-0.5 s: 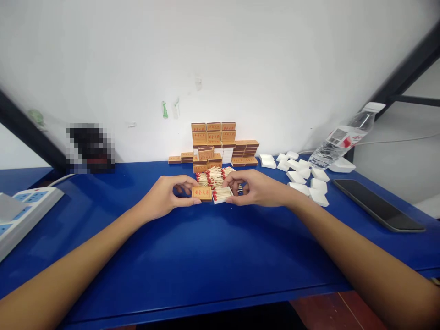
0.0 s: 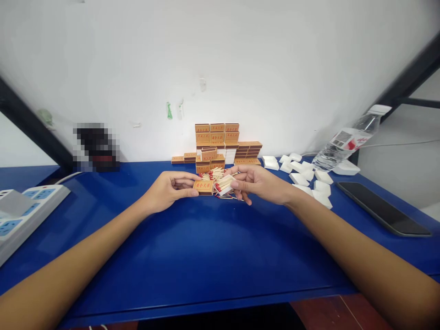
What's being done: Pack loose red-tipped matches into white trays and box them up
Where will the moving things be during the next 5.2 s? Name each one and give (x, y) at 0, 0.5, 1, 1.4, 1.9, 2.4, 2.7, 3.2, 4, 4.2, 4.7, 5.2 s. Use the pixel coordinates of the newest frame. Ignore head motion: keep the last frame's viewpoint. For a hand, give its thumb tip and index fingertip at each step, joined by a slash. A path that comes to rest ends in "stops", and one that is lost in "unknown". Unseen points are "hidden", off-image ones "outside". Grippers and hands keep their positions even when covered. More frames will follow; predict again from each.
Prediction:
orange matchbox sleeve: (203, 186) (204, 186) (204, 181) (205, 179) (207, 178) (173, 157) (173, 156) (176, 155) stops
white tray full of matches: (225, 185) (224, 183) (223, 177) (223, 175) hidden hidden hidden hidden hidden hidden hidden hidden
white matchbox tray: (272, 166) (272, 166) (272, 166) (272, 166) (272, 166) (272, 166) (272, 166) (272, 166) (270, 161) (263, 162) (216, 212) (215, 215)
left hand: (200, 194)/(202, 181) (200, 192)/(202, 180) (201, 186)/(201, 175) (201, 185)/(202, 172) (204, 184)/(203, 170) (178, 161)/(170, 157) (176, 155)/(169, 155) (179, 160)/(172, 155) (179, 172)/(173, 175) (191, 184)/(186, 187) (210, 217)/(207, 205) (211, 222)/(211, 212)
right hand: (230, 183)/(224, 181) (228, 181)/(223, 179) (226, 176)/(225, 172) (224, 177)/(224, 172) (213, 188)/(205, 170) (216, 188)/(212, 179) (218, 187)/(214, 184) (222, 185)/(221, 190) (275, 165)/(274, 167) (268, 168)/(266, 171) (222, 199)/(224, 203) (207, 191)/(205, 188)

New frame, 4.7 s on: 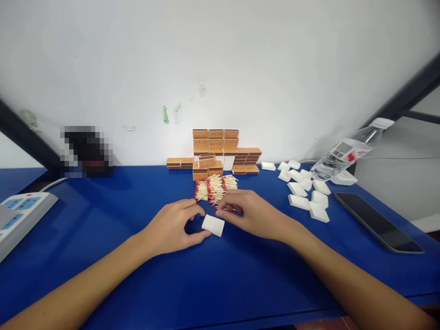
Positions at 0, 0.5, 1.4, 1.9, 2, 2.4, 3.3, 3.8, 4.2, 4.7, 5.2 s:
small bunch of red-tipped matches: hidden hidden hidden (198, 200) (198, 202) (198, 202) (207, 219) (207, 227) stops
left hand: (206, 231)/(204, 218) (207, 237)/(207, 225) (205, 240)/(203, 229) (205, 241)/(202, 229) (205, 241)/(202, 230) (205, 239)/(201, 229) (204, 233)/(200, 223) (204, 235)/(201, 224) stops
right hand: (219, 213)/(222, 216) (204, 201)/(202, 197) unknown

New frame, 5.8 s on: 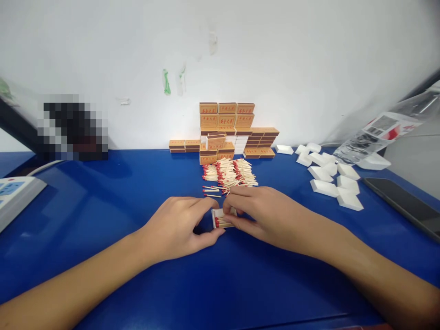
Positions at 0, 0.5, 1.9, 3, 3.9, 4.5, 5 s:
white matchbox tray: (222, 218) (232, 238) (226, 225) (225, 221) (226, 219) (225, 218) (222, 209)
small bunch of red-tipped matches: (223, 222) (232, 243) (232, 243) hidden hidden hidden hidden
few red-tipped matches: (212, 190) (212, 190) (221, 202) (224, 221) hidden hidden hidden
left hand: (220, 226)/(215, 215) (224, 252)/(217, 232) (221, 237)/(213, 222) (219, 233)/(213, 218) (218, 228)/(214, 214) (218, 228)/(212, 215) (215, 217)/(210, 204)
right hand: (226, 220)/(233, 223) (219, 200)/(218, 192) (223, 203)/(226, 202) (236, 193)/(239, 197) (231, 190)/(235, 196) (223, 195)/(228, 195) (229, 199)/(235, 203)

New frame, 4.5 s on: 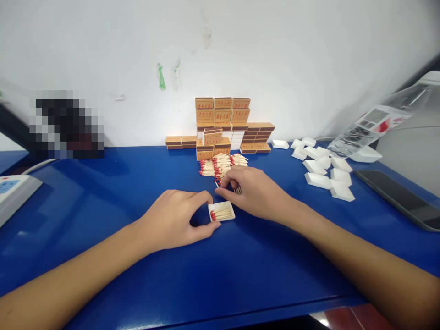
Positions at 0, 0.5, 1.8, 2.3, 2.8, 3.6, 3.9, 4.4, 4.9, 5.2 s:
white matchbox tray: (221, 212) (218, 202) stops
pinch of red-tipped matches: hidden hidden (237, 195) (236, 191) (227, 189) (218, 201) (220, 200) hidden hidden hidden
left hand: (214, 222)/(209, 209) (211, 211)/(207, 199) (214, 212)/(208, 200) (213, 213)/(209, 201) (214, 214)/(208, 200) (214, 214)/(208, 202) (214, 214)/(210, 200) (215, 215)/(210, 204) (215, 214)/(210, 200) (214, 214)/(209, 200)
right hand: (219, 189)/(224, 190) (225, 192)/(231, 197) (238, 195)/(244, 196) (238, 193)/(248, 193) (231, 190)/(239, 194) (225, 202)/(227, 206) (233, 192)/(235, 194) (228, 200)/(231, 202) (236, 202)/(232, 208) (242, 190)/(249, 191)

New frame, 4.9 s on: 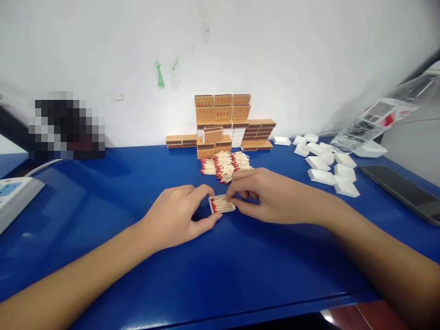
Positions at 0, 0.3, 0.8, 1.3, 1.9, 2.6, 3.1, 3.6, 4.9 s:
red-tipped match: hidden (239, 191) (239, 191) (238, 192) (233, 189) (226, 200) (221, 200) hidden hidden
right hand: (238, 200)/(235, 207) (244, 188)/(252, 189) (242, 190)/(249, 194) (242, 193)/(248, 195) (239, 190)/(246, 194) (238, 199)/(241, 200) (233, 198)/(233, 202) (237, 182)/(233, 184) (225, 203)/(226, 208)

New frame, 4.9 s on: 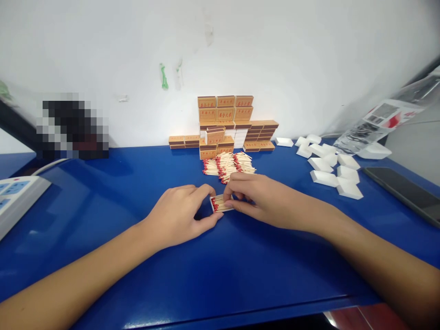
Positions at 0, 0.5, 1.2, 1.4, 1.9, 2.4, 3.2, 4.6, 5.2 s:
red-tipped match: hidden hidden (247, 187) (247, 187) (245, 185) (242, 189) (260, 186) (256, 187) (252, 186)
right hand: (227, 203)/(228, 208) (228, 206)/(222, 212) (255, 193)/(257, 192) (265, 197)/(267, 193) (249, 186)/(255, 188) (246, 188)/(253, 193) (260, 181)/(266, 181) (254, 185)/(262, 185) (256, 187)/(266, 193)

